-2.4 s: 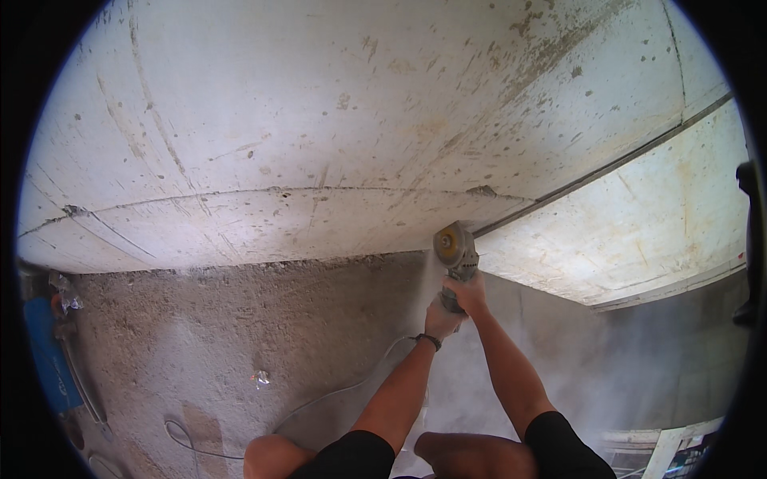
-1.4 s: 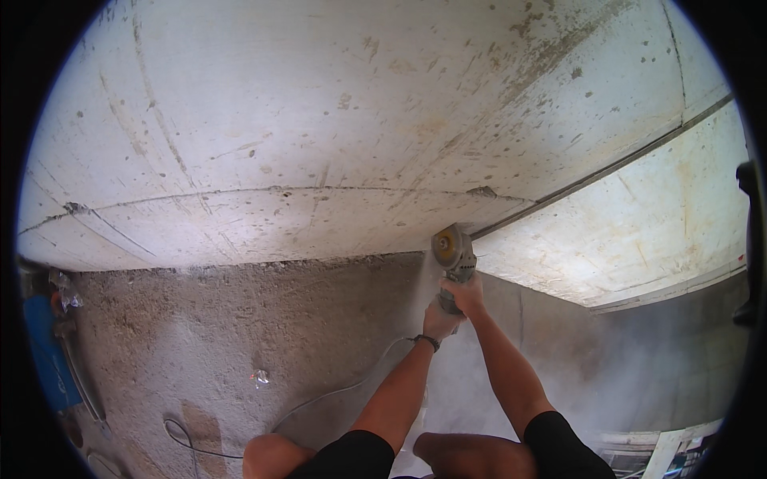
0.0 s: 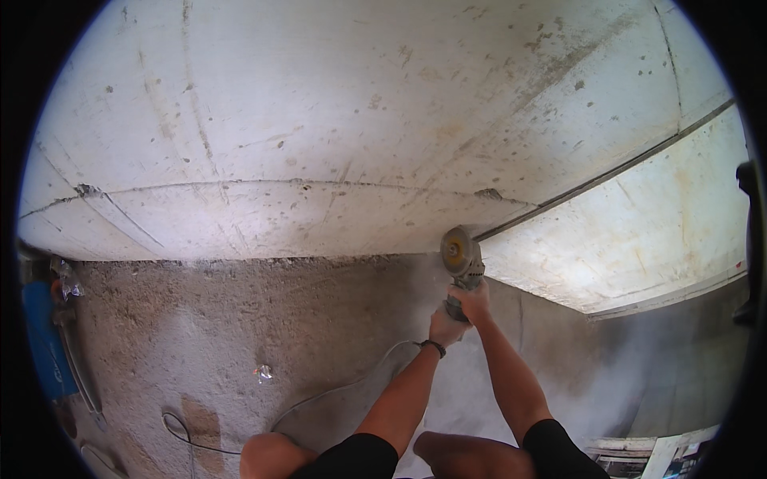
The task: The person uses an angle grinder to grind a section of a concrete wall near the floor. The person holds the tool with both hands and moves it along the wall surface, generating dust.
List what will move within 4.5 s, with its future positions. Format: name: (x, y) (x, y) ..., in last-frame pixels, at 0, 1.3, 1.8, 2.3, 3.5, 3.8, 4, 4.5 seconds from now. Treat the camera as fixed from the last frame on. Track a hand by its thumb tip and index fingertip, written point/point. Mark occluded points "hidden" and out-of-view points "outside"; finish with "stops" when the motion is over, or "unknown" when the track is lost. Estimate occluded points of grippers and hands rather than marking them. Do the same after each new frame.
angle grinder with yellow-centered disc: (463, 267) (478, 256) (482, 248) stops
left hand: (474, 321)/(460, 307) (482, 328)/(466, 299) (484, 321)/(468, 291) stops
right hand: (448, 289)/(457, 279) (458, 281)/(468, 268) (461, 275)/(471, 261) (459, 275)/(468, 263) (461, 271)/(469, 260) stops

